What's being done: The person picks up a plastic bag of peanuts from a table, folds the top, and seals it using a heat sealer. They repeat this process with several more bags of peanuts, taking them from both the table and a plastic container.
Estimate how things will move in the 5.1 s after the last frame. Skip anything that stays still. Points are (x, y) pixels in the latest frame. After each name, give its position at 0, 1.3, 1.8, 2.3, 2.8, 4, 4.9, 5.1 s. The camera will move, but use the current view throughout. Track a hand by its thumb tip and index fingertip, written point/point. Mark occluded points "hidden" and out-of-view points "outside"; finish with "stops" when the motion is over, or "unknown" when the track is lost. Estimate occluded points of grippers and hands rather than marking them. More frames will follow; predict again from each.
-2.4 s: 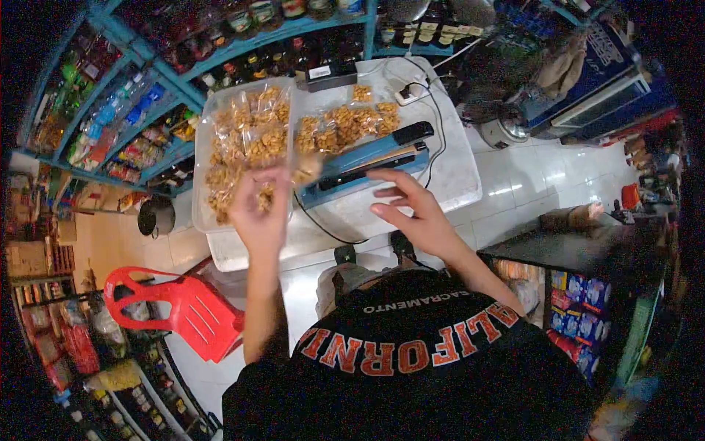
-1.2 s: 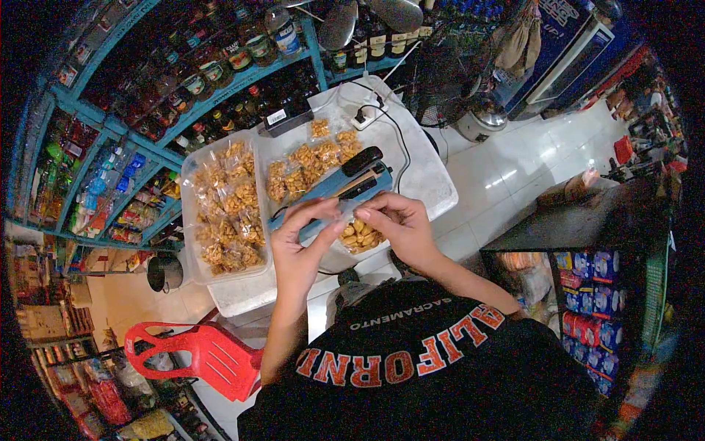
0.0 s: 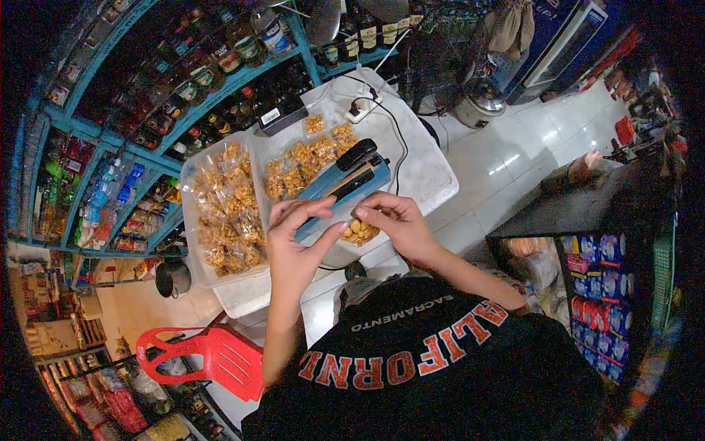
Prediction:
small clear bag of peanuts: (356, 227) (412, 202) (413, 197) (417, 193) (412, 193) (361, 197) (354, 191) (354, 192)
left hand: (337, 221)/(333, 210) (400, 210)/(403, 204) (402, 208)/(404, 199) (407, 203)/(409, 194) (400, 205)/(402, 195) (308, 159)/(311, 155) (326, 174)/(328, 173) (328, 173)/(328, 170)
right hand: (360, 212)/(355, 212) (412, 155)/(408, 154) (395, 160)/(393, 158) (395, 160)/(392, 157) (395, 159)/(392, 155) (369, 186)/(367, 189) (359, 177)/(364, 177) (358, 176)/(368, 176)

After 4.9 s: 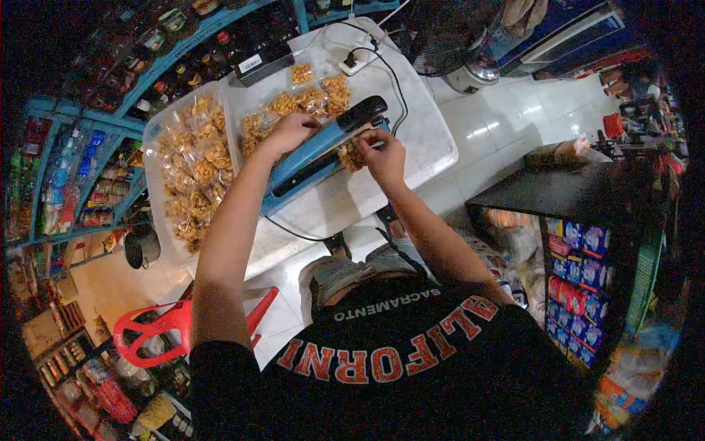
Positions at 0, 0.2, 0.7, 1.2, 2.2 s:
right hand: (358, 139)/(363, 138) (356, 138)/(367, 138) (381, 83)/(391, 74) (349, 87)/(360, 72) (354, 97)/(357, 91)

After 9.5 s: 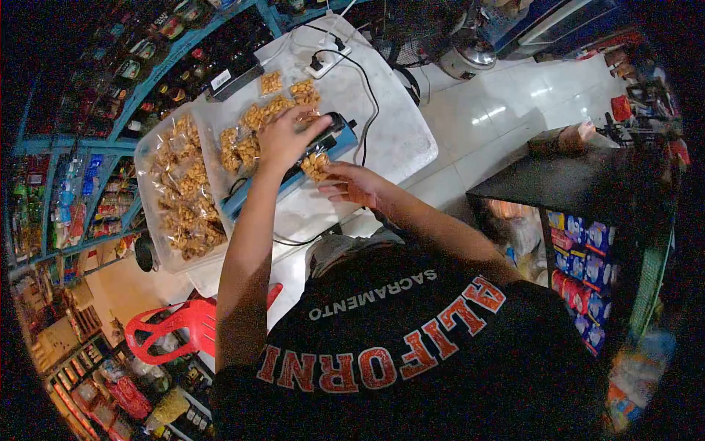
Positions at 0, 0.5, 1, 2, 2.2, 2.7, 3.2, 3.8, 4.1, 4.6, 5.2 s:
small clear bag of peanuts: (315, 165) (317, 167) (316, 165) (315, 165) (326, 168) (388, 195) (389, 244) (338, 304) (334, 301) (308, 298) (294, 303)
left hand: (321, 119)/(305, 112) (273, 122)/(273, 114) (283, 140)/(287, 134) (290, 140)/(294, 136) (270, 113)/(273, 110) (338, 186)/(330, 164) (356, 274)/(342, 273) (290, 327)/(274, 314) (304, 325)/(286, 312) (281, 325)/(265, 316) (249, 345)/(229, 340)
right hand: (326, 166)/(321, 169) (326, 162)/(324, 166) (325, 162)/(325, 165) (327, 162)/(325, 167) (339, 164)/(336, 167) (417, 208)/(407, 190) (421, 261)/(415, 202) (355, 301)/(342, 283) (337, 312)/(325, 291) (304, 327)/(294, 306) (297, 314)/(286, 299)

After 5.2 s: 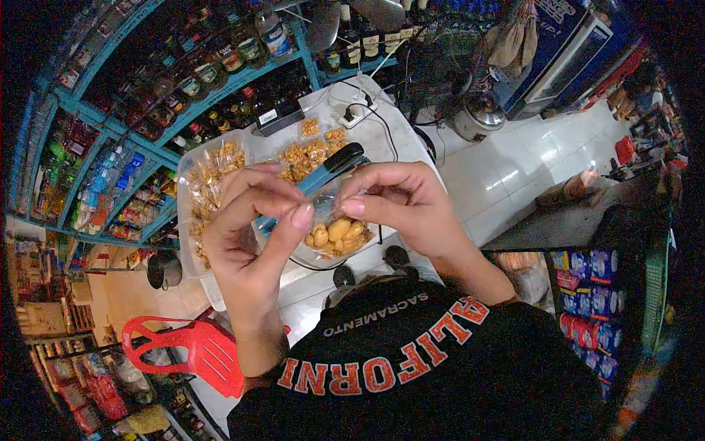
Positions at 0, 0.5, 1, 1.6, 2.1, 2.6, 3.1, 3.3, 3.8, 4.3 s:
small clear bag of peanuts: (336, 227) (300, 194) (273, 164) (266, 170) stops
small clear bag of peanuts: hidden hidden hidden hidden hidden (222, 249) (195, 231) (264, 215) (347, 222) (353, 220)
left hand: (311, 215)/(296, 213) (267, 176)/(255, 174) (269, 151)/(263, 152) (239, 154)/(236, 154) (216, 246)/(209, 234) (228, 246)/(225, 245) (194, 227)/(193, 224) (254, 218)/(251, 214) (349, 223)/(341, 200) (345, 223)/(341, 209)
right hand: (344, 210)/(337, 205) (380, 161)/(359, 163) (446, 155)/(448, 136) (418, 150)/(409, 142) (373, 163)/(365, 156) (380, 174)/(373, 169) (352, 186)/(346, 180) (328, 216)/(326, 192) (360, 210)/(359, 205) (365, 202)/(359, 197)

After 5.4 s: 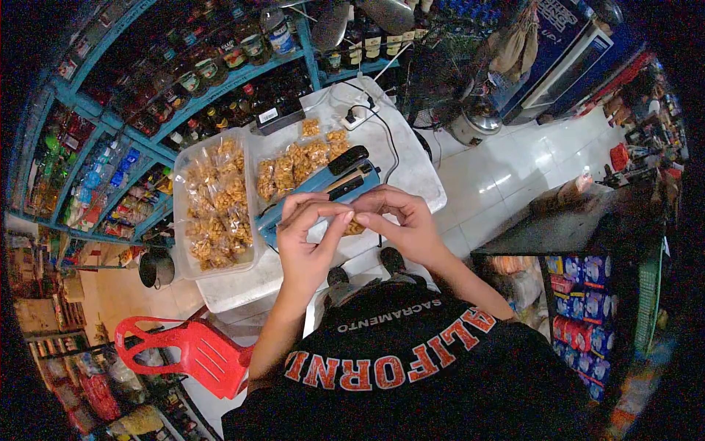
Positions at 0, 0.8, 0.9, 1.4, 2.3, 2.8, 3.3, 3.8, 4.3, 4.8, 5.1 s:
small clear bag of peanuts: (352, 223) (351, 230) (348, 230) (353, 234) (353, 228) (367, 213) (349, 200) (348, 194) (347, 196) (353, 196) (377, 207)
left hand: (347, 215)/(344, 209) (341, 220)/(340, 214) (341, 219)/(341, 213) (331, 219)/(328, 212) (334, 215)/(331, 212) (284, 173)/(281, 167) (319, 177)/(324, 171) (323, 174)/(329, 170) (323, 177)/(329, 170) (310, 149)/(312, 145) (325, 205)/(314, 191)
right hand: (362, 218)/(357, 207) (359, 217)/(355, 203) (357, 221)/(354, 212) (360, 215)/(359, 212) (364, 207)/(357, 203) (373, 201)/(369, 202) (355, 186)/(353, 190) (354, 180)/(358, 181) (356, 182)/(362, 182) (363, 193)/(362, 193) (393, 205)/(392, 204)

